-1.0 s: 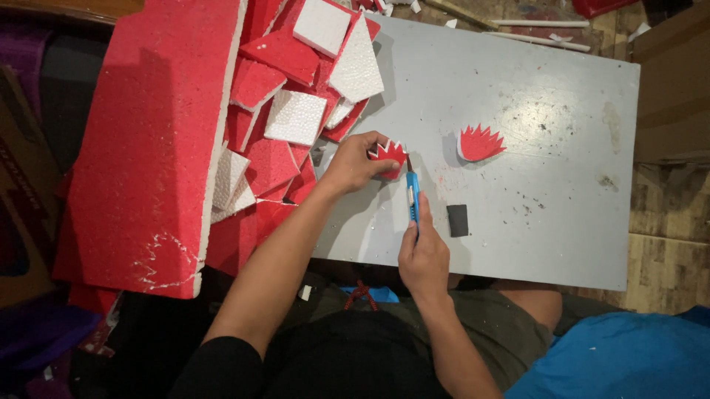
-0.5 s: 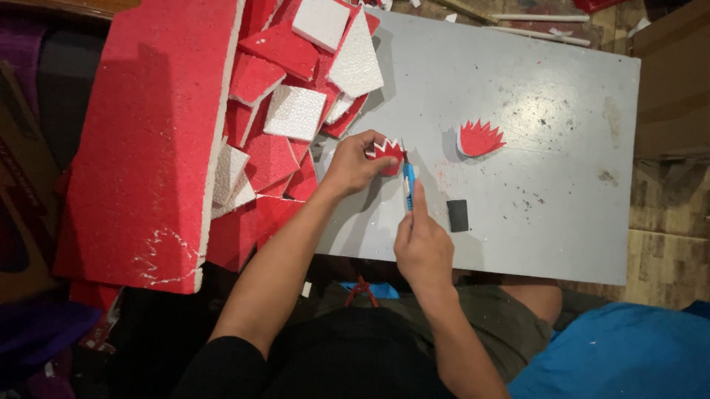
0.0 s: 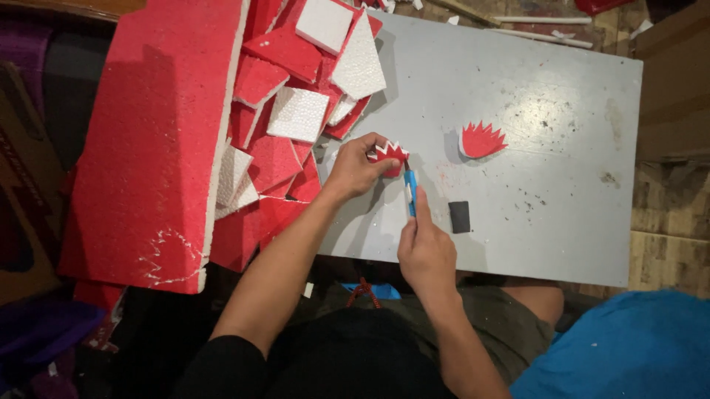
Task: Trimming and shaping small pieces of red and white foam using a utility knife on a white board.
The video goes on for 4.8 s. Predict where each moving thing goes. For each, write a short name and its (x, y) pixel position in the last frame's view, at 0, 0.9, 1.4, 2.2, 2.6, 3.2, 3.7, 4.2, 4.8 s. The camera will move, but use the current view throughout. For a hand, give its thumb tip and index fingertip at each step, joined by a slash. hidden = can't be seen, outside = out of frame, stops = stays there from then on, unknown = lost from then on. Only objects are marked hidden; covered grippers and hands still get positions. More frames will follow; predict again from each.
blue utility knife: (412, 191) (403, 197) (409, 192) (404, 200) (395, 218) (430, 123) (423, 192) (421, 207) (417, 198)
thin red and white foam sliver: hidden hidden hidden (411, 155) (410, 161) (413, 163) (373, 224) stops
left hand: (397, 164)/(391, 148) (396, 166)/(388, 149) (396, 170)/(391, 149) (391, 169)/(386, 152) (391, 167)/(383, 150) (397, 175)/(391, 160) (393, 179)/(391, 164) stops
right hand: (414, 224)/(421, 189) (406, 229)/(413, 194) (415, 223)/(419, 190) (404, 225)/(415, 195) (393, 245)/(406, 215) (428, 144)/(422, 139) (426, 220)/(432, 185) (428, 233)/(427, 200) (426, 228)/(425, 195)

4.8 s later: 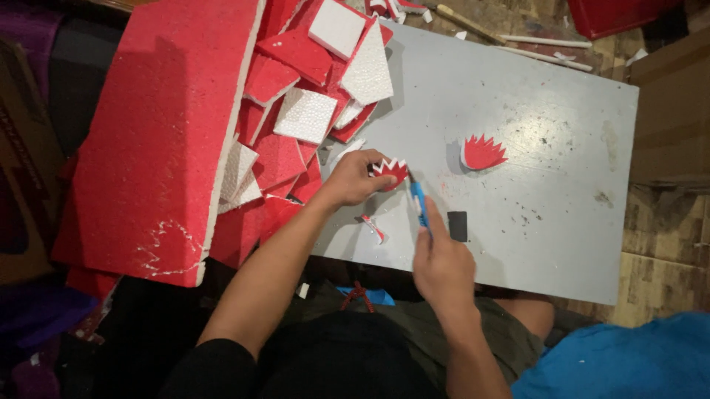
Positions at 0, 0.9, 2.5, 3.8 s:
blue utility knife: (419, 204) (423, 209) (454, 189) (371, 216)
spiky red and white foam piece: (389, 174) (392, 173) (393, 173) (482, 153)
left hand: (393, 182)/(394, 168) (392, 184)/(394, 167) (398, 182)/(396, 156) (275, 398)/(278, 396)
right hand: (426, 234)/(427, 201) (430, 229)/(429, 200) (431, 198)/(433, 205) (352, 238)/(362, 237)

